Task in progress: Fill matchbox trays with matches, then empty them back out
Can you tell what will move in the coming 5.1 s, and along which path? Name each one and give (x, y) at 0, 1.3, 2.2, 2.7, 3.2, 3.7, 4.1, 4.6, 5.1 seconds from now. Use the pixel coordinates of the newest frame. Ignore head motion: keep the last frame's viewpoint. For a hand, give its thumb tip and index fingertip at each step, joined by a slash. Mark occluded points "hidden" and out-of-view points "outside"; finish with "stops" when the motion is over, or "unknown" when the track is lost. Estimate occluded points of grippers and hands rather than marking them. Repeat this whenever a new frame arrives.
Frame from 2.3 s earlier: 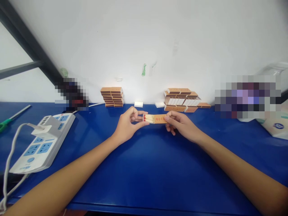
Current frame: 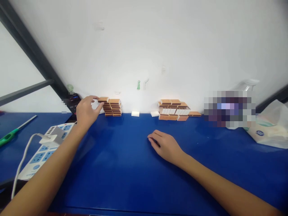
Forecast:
small white box: (135, 113) (135, 113) (135, 113) (135, 113) (135, 113) (147, 113) stops
left hand: (103, 103)/(100, 99) (119, 126)/(115, 130) (120, 127)/(116, 130) (122, 129)/(118, 132) (137, 120)/(133, 115) (144, 115)/(143, 116) (148, 115)/(145, 112) (121, 128)/(118, 131) (119, 128)/(116, 129)
right hand: (151, 139)/(148, 140) (155, 133)/(152, 134) (156, 130)/(154, 130) (154, 133)/(153, 133) (154, 132)/(153, 132) (153, 133)/(152, 135) (154, 133)/(153, 135) (158, 130)/(155, 131) (157, 130)/(153, 127)

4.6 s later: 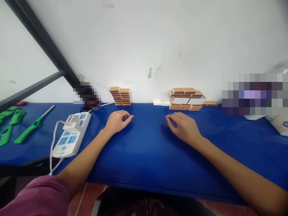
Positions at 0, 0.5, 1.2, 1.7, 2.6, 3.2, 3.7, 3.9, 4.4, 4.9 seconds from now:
orange matchbox sleeve: hidden hidden (123, 92) (123, 92) (123, 92) (127, 95) (141, 114) (143, 131) (140, 122) (146, 121)
orange matchbox sleeve: hidden hidden hidden hidden hidden (128, 97) (144, 116) (145, 133) (161, 121) (158, 117)
left hand: (132, 117)/(128, 120) (130, 117)/(126, 119) (118, 103)/(113, 98) (111, 91)/(110, 91) (116, 94)/(114, 91) (112, 99)/(107, 95) (133, 114)/(129, 106) (152, 140)/(149, 122) (143, 127)/(144, 118) (146, 128)/(150, 120)
right hand: (168, 119)/(166, 120) (168, 119)/(164, 116) (154, 122)/(159, 106) (124, 103)/(132, 95) (120, 107)/(127, 95) (131, 92)/(134, 93) (143, 104)/(145, 110) (147, 120)/(146, 124) (161, 113)/(160, 118) (161, 120)/(158, 114)

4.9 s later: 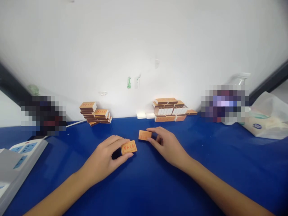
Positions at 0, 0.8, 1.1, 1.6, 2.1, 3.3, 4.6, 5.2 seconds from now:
orange matchbox sleeve: (129, 147) (144, 149) (147, 147) (161, 129) hidden (162, 136) stops
tray of matches: hidden (132, 157) (136, 152) (142, 152) (143, 162) stops
orange matchbox sleeve: (145, 135) (145, 135) (145, 135) (145, 135) (145, 135) (138, 140) (162, 127) (163, 127)
tray of matches: hidden hidden hidden hidden hidden (130, 143) (135, 149) (135, 149)
orange matchbox sleeve: hidden hidden hidden hidden hidden (90, 110) (88, 110) (82, 109)
left hand: (131, 155)/(135, 141) (141, 158)/(144, 143) (141, 159)/(141, 141) (141, 159)/(142, 146) (139, 154)/(140, 145) (135, 147)/(133, 138) (96, 116)/(87, 102) (90, 109)/(82, 100)
right hand: (149, 138)/(145, 131) (146, 148)/(144, 151) (148, 143)/(150, 149) (164, 125)/(167, 130) (149, 138)/(146, 130) (145, 140)/(143, 141) (168, 125)/(171, 126) (168, 125)/(171, 128)

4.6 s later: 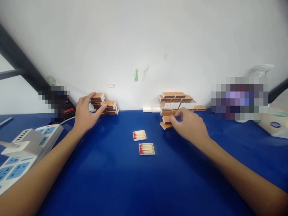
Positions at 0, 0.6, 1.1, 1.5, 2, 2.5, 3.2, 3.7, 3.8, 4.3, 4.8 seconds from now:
orange matchbox sleeve: (98, 96) (93, 93) (122, 119) (122, 120) (139, 136) (169, 117) (166, 116) stops
tray of matches: hidden hidden hidden hidden (129, 138) (122, 130) (119, 138) stops
orange matchbox sleeve: (98, 100) (92, 98) (121, 123) (122, 124) (123, 119) (123, 119) (125, 122) (143, 132) (148, 129) (175, 120) (172, 121)
tray of matches: hidden hidden hidden hidden hidden hidden hidden (132, 134) (135, 132) (115, 125) (112, 126)
left hand: (105, 106)/(97, 93) (99, 99)/(93, 90) (127, 124)/(121, 116) (126, 124)/(125, 116) (143, 144)/(142, 127) (125, 132)/(129, 121) (125, 126)/(125, 117) (141, 141)/(140, 127) (138, 138)/(138, 125) (117, 128)/(117, 121) (122, 126)/(121, 120)
right hand: (173, 118)/(177, 118) (173, 118)/(176, 121) (167, 121)/(172, 127) (166, 119)/(170, 125) (145, 136)/(149, 143) (176, 116)/(184, 121) (174, 116)/(176, 121) (149, 132)/(151, 139) (155, 126)/(159, 134) (172, 120)/(179, 122) (170, 120)/(177, 117)

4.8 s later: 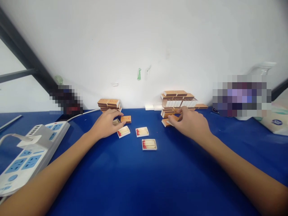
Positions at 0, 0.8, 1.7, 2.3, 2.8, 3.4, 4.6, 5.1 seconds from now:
orange matchbox sleeve: (126, 119) (144, 129) (172, 114) (172, 114) (173, 114) (171, 114) hidden hidden
tray of matches: hidden (133, 132) (129, 125) stops
orange matchbox sleeve: hidden hidden hidden (103, 103) (102, 103) (145, 129) (174, 113) (173, 112)
tray of matches: hidden hidden hidden hidden hidden (135, 131) (137, 121) (137, 121)
left hand: (125, 122)/(124, 117) (144, 136)/(142, 129) (120, 111)/(120, 105) (104, 107)/(104, 101) (106, 104)/(99, 103) (147, 137)/(144, 125) (115, 106)/(112, 99) (115, 105)/(112, 99)
right hand: (171, 117)/(179, 115) (146, 134)/(146, 139) (173, 113)/(181, 113) (175, 110)/(178, 113) (177, 108)/(180, 111) (153, 125)/(160, 141) (179, 107)/(182, 109) (180, 105)/(181, 110)

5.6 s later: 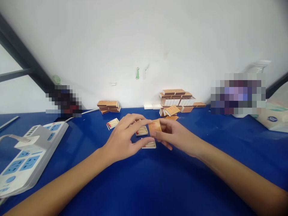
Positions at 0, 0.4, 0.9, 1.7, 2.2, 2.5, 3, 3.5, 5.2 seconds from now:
orange matchbox sleeve: (155, 127) (146, 131) (147, 127) (176, 109) (182, 127) stops
tray of matches: hidden (138, 131) (134, 132) (131, 149) stops
orange matchbox sleeve: hidden hidden hidden (112, 103) (112, 106) (129, 114) (139, 131) (146, 128) (180, 106)
tray of matches: hidden hidden hidden hidden hidden hidden hidden (137, 131) (127, 124)
left hand: (153, 141)/(154, 124) (148, 138)/(148, 126) (147, 136)/(147, 125) (136, 133)/(135, 128) (113, 109)/(112, 101) (131, 119)/(129, 110) (152, 138)/(149, 124) (150, 135)/(147, 123) (139, 130)/(135, 121)
right hand: (150, 132)/(151, 134) (151, 128)/(150, 132) (148, 129)/(151, 140) (180, 105)/(183, 107) (178, 105)/(180, 106) (178, 100)/(178, 105) (151, 125)/(148, 132) (153, 124)/(154, 121) (183, 98)/(191, 108)

